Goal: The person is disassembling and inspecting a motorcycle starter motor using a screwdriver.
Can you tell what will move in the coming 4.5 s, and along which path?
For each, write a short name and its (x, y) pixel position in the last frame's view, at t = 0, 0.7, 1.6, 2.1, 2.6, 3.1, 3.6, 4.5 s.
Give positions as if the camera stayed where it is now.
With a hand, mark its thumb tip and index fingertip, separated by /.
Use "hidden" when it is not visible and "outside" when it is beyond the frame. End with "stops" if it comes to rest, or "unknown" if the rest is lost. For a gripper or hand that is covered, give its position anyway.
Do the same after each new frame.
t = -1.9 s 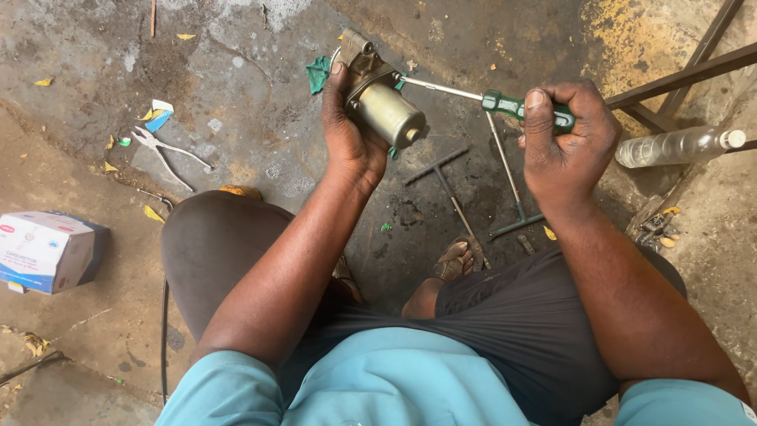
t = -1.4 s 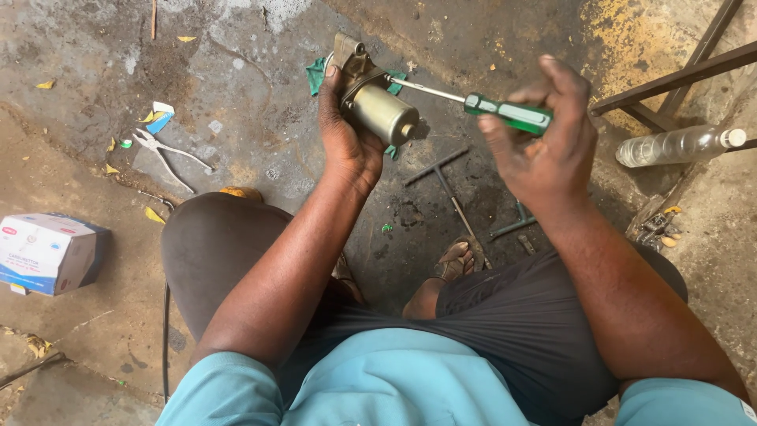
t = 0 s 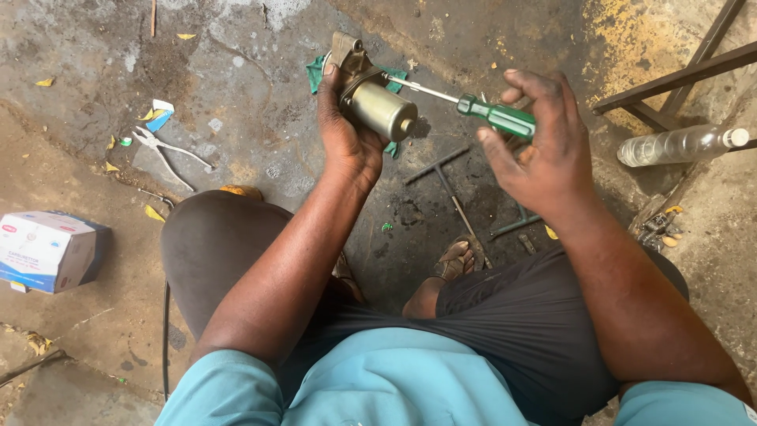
green-handled screwdriver: (466, 104) (484, 152) (477, 125) (487, 123) (496, 121) (459, 114) (470, 150) (495, 146)
cast metal starter motor housing: (350, 63) (361, 57) (393, 74) (433, 109) (375, 75) (415, 86) (341, 80) (378, 82)
cylindrical metal motor casing: (382, 110) (392, 114) (425, 130) (419, 123) (413, 116) (456, 134) (394, 108) (435, 114)
left hand: (328, 75)/(353, 73) (340, 73)/(358, 73) (375, 80)/(391, 81) (422, 119)/(417, 113) (356, 81)/(388, 85) (384, 91)/(427, 95) (325, 82)/(367, 78) (370, 70)/(392, 71)
right hand: (477, 123)/(514, 76) (497, 168)/(497, 155) (461, 139)/(457, 142) (427, 158)/(442, 151) (479, 131)/(470, 127) (420, 157)/(440, 136) (456, 151)/(456, 150) (473, 98)/(465, 102)

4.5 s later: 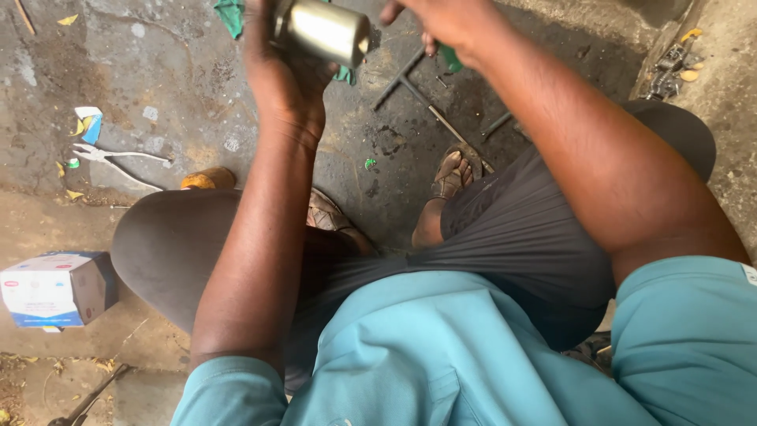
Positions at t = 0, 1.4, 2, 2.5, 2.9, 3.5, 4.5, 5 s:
green-handled screwdriver: (442, 45) (388, 77) (373, 133) (371, 144) (383, 112) outside (431, 48) (369, 83)
cast metal starter motor housing: (272, 17) (253, 23) (281, 25) (311, 28) (325, 22) (323, 13) (330, 21) (340, 26)
cylindrical metal motor casing: (328, 32) (318, 109) (349, 151) (337, 166) (355, 154) stops
left hand: (251, 4)/outside (180, 13)/outside (206, 6)/outside outside outside outside outside (273, 2)/outside
right hand: outside/(392, 3) (359, 124)/(364, 73) (382, 160)/(376, 133) (385, 158)/(366, 141) (377, 123)/(372, 103) outside (519, 76)/(523, 4) (406, 143)/(420, 99)

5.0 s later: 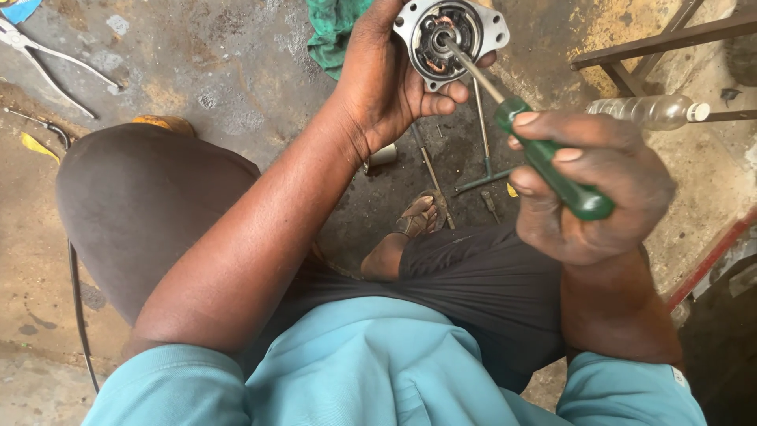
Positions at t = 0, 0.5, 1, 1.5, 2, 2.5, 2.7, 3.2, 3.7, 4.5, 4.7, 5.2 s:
green-handled screwdriver: (511, 114) (512, 109) (694, 151) (596, 100) (520, 61) hidden hidden hidden (654, 113) (548, 105) (535, 118) (525, 96)
cast metal starter motor housing: (447, 39) (443, 35) (449, 52) (487, 109) (496, 118) (503, 94) (499, 91) (499, 98) (436, 63) (454, 80) (448, 77) (441, 89)
left hand: outside/(479, 15) outside/(470, 13) outside/(482, 45) (469, 21)/(518, 105) (470, 26)/(521, 97) outside/(533, 89) outside/(528, 80) (453, 10)/(522, 87) (406, 21)/(456, 50) (430, 35)/(466, 70) (419, 36)/(457, 64) (419, 47)/(456, 84)
right hand: (514, 181)/(564, 151) (517, 174)/(575, 149) (711, 104)/(739, 80) (540, 49)/(507, 55) (524, 57)/(493, 60) (549, 47)/(490, 65) (542, 65)/(496, 57) (531, 72)/(498, 65) outside/(749, 74) (619, 129)/(657, 109) (747, 207)/(645, 175) (675, 110)/(592, 137)

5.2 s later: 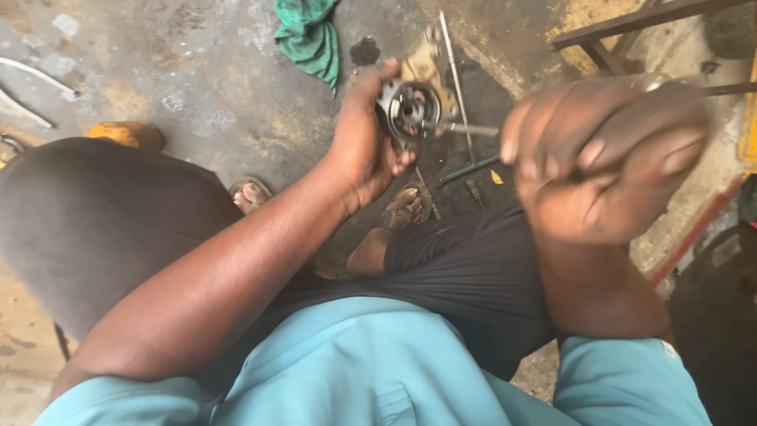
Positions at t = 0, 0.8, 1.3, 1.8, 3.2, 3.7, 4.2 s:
green-handled screwdriver: (497, 131) (505, 67) (502, 71) (505, 65) hidden hidden (491, 65)
cast metal starter motor housing: (415, 103) (370, 37) (370, 38) (368, 33) (404, 32) (384, 43) (379, 48)
left hand: (388, 61)/(431, 97) (332, 3)/(376, 34) (331, 1)/(371, 29) (329, 1)/(367, 21) (385, 3)/(411, 22) (369, 15)/(390, 27) (358, 28)/(387, 42)
right hand: (659, 157)/(571, 170) (524, 86)/(616, 19) (546, 92)/(589, 44) (538, 96)/(594, 56) unknown

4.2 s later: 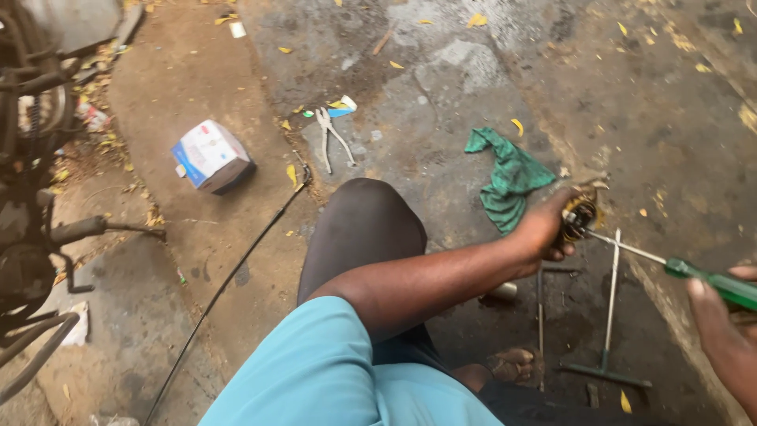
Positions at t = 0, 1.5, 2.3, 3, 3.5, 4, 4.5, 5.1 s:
green-handled screwdriver: (677, 267) (715, 310) (692, 319) (718, 383) (638, 267) (648, 267) (654, 272) (661, 273)
cast metal starter motor housing: (578, 212) (608, 244) (603, 253) (603, 304) (556, 220) (567, 225) stops
left hand: (572, 192)/(586, 211) (603, 210)/(618, 251) (599, 223)/(603, 253) (608, 271)/(612, 312) (552, 200)/(561, 216) (565, 204)/(574, 222) (560, 204)/(575, 227) (564, 204)/(570, 221)
right hand: (702, 291)/(726, 272) (738, 344)/outside (723, 362)/outside (742, 411)/(700, 389) (666, 294)/(710, 278) (677, 294)/(713, 273) (691, 289)/(746, 278) (678, 298)/(747, 267)

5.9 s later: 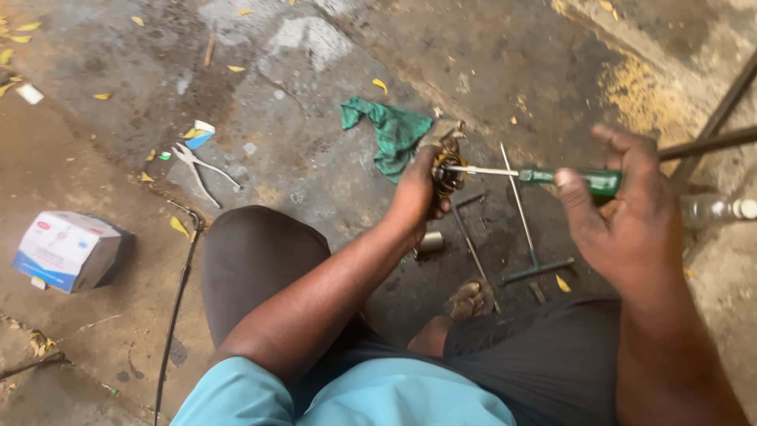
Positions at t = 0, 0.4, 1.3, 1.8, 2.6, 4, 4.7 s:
green-handled screwdriver: (530, 175) (530, 180) (529, 169) (530, 184) (522, 190) (520, 181) (518, 185)
cast metal starter motor housing: (448, 166) (446, 166) (448, 166) (445, 167) (440, 164) (432, 159) (433, 160)
left hand: (432, 146)/(453, 163) (431, 145)/(451, 163) (432, 145)/(452, 164) (429, 145)/(450, 164) (424, 144)/(444, 163) (415, 140)/(437, 158) (417, 140)/(442, 159)
right hand: (566, 181)/(605, 131) (562, 184)/(606, 140) (517, 204)/(582, 144) (555, 197)/(586, 181) (537, 211)/(560, 194) (528, 208)/(574, 166) (540, 206)/(564, 187)

